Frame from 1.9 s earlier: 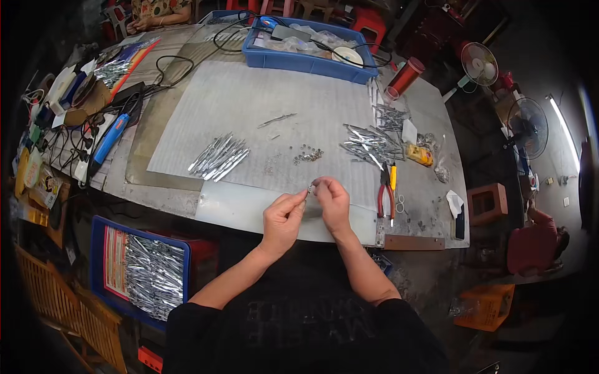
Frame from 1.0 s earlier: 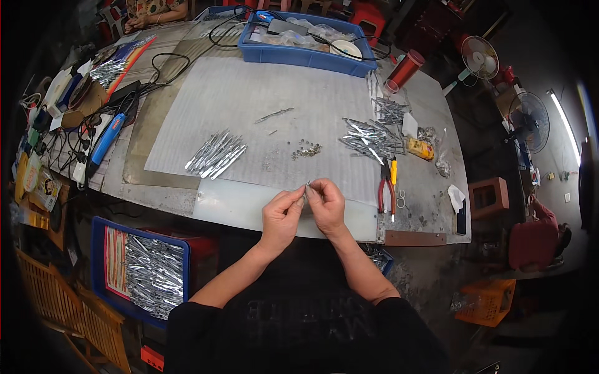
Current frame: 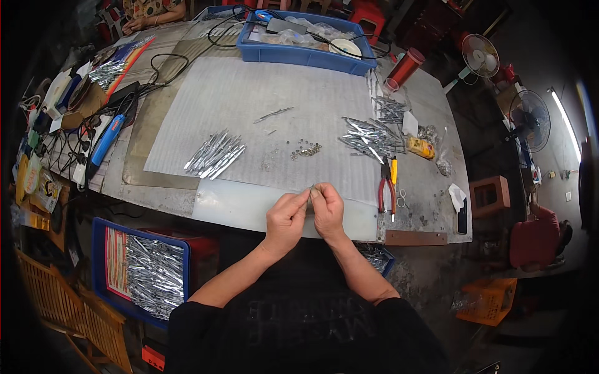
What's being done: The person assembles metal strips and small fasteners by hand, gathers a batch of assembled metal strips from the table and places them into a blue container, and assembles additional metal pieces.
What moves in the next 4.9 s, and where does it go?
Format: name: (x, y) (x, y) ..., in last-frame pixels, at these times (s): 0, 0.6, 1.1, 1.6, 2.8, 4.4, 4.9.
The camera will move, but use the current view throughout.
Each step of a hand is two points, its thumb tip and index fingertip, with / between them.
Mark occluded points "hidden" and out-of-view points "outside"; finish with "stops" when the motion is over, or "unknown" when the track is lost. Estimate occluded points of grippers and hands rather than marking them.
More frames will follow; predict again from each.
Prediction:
thin silver metal strip: (308, 195) (310, 197) (314, 199) (314, 200) (302, 214) stops
left hand: (305, 200)/(309, 188) (307, 203)/(312, 191) (311, 206)/(316, 194) (310, 205)/(315, 194) (287, 221)/(299, 215) stops
right hand: (312, 188)/(310, 191) (315, 191)/(313, 194) (319, 194)/(319, 196) (321, 195)/(320, 196) (334, 198)/(333, 200) unknown

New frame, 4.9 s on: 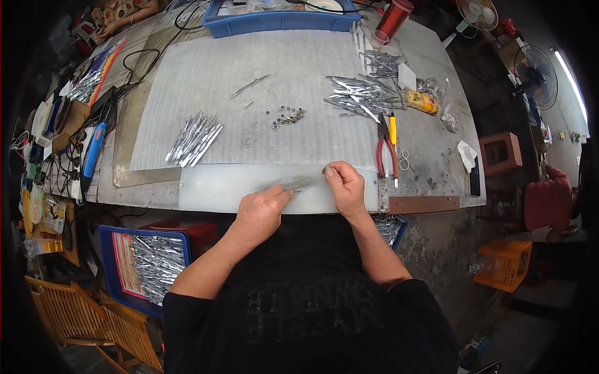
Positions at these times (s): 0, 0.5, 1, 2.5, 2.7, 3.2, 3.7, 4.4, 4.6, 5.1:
thin silver metal strip: (297, 191) (296, 192) (293, 191) (283, 194) (279, 194) (285, 192) (294, 192) (275, 191) (247, 170) (190, 123)
left hand: (277, 201)/(291, 192) (277, 202)/(289, 193) (276, 202)/(288, 193) (264, 205)/(277, 196) (261, 205)/(273, 197) (271, 201)/(279, 194) (279, 202)/(290, 195) (261, 202)/(270, 194) (229, 184)/(236, 174) (185, 134)/(186, 126)

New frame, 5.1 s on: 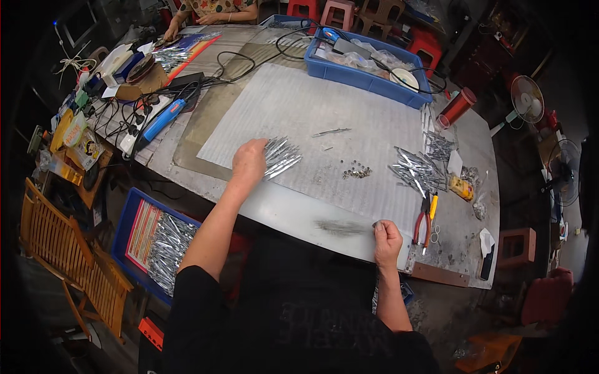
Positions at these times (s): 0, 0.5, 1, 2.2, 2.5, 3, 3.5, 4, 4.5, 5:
thin silver metal strip: (331, 132) (331, 132) (331, 132) (355, 228) (351, 234) (336, 214) (328, 201) stops
left hand: (262, 148)/(265, 142) (266, 148)/(268, 142) (303, 137)/(303, 133) (338, 230)/(337, 226) (343, 235)/(345, 230) (330, 219)/(332, 216) (324, 206)/(326, 200) (324, 208)/(325, 201) unknown
right hand: (378, 224)/(375, 226) (377, 224)/(374, 227) (373, 226)/(373, 228) (373, 224)/(371, 220) (365, 226)/(363, 224) (363, 216)/(360, 212) (360, 190)/(360, 185) (345, 170)/(344, 166) (349, 178)/(349, 176) (344, 180)/(344, 178)

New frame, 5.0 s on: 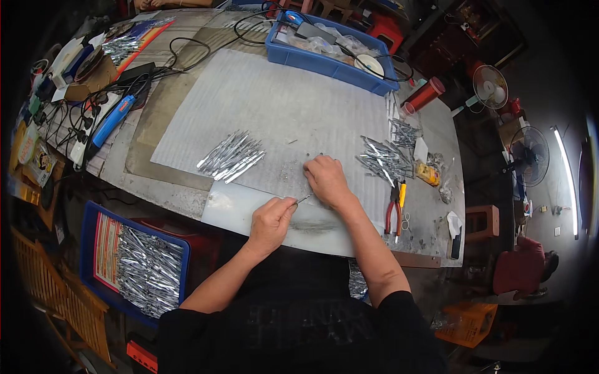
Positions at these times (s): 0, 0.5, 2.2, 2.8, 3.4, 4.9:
thin silver metal strip: (299, 201) hidden hidden (300, 196) (309, 202) (314, 209)
right hand: (309, 173)/(309, 170) (312, 178)/(312, 176) (308, 183)/(309, 183) (318, 195)/(318, 195) (319, 205)/(319, 205) (319, 205)/(319, 205)

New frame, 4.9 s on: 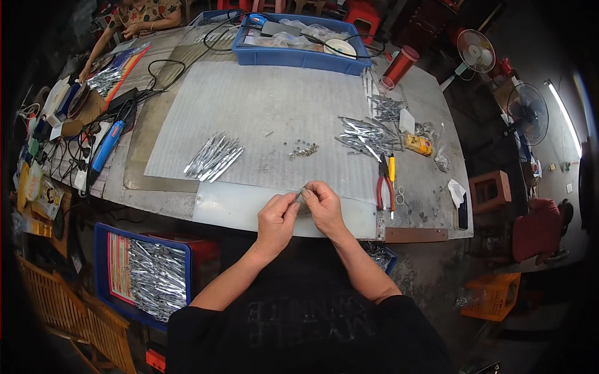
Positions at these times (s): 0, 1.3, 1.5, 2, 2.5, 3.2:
thin silver metal strip: (299, 195) (287, 185) (287, 186) (287, 185) (286, 186) (283, 191)
left hand: (297, 203)/(296, 194) (287, 194)/(285, 186) stops
right hand: (304, 191)/(304, 191) (300, 159)/(301, 158) (300, 159)/(302, 158) (306, 161)/(307, 160) stops

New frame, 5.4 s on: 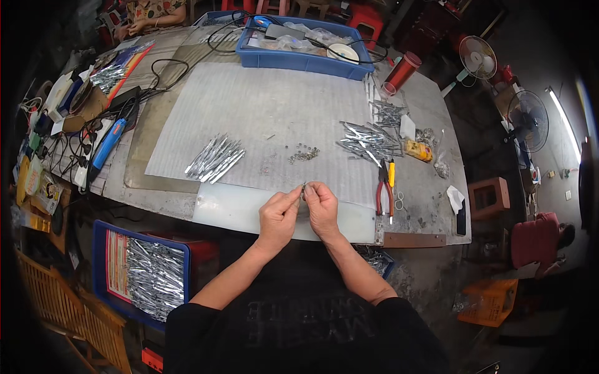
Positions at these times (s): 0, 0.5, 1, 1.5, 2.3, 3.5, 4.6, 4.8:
small metal fastener: (305, 184) (304, 183) (311, 175) (316, 183) (316, 178) (312, 188) stops
right hand: (307, 187)/(302, 188) (305, 186)/(300, 190) (315, 174)/(315, 178) (322, 179)/(325, 178) (320, 180)/(321, 180) (314, 190)/(310, 189) (314, 182)/(309, 189) (313, 181)/(310, 184)

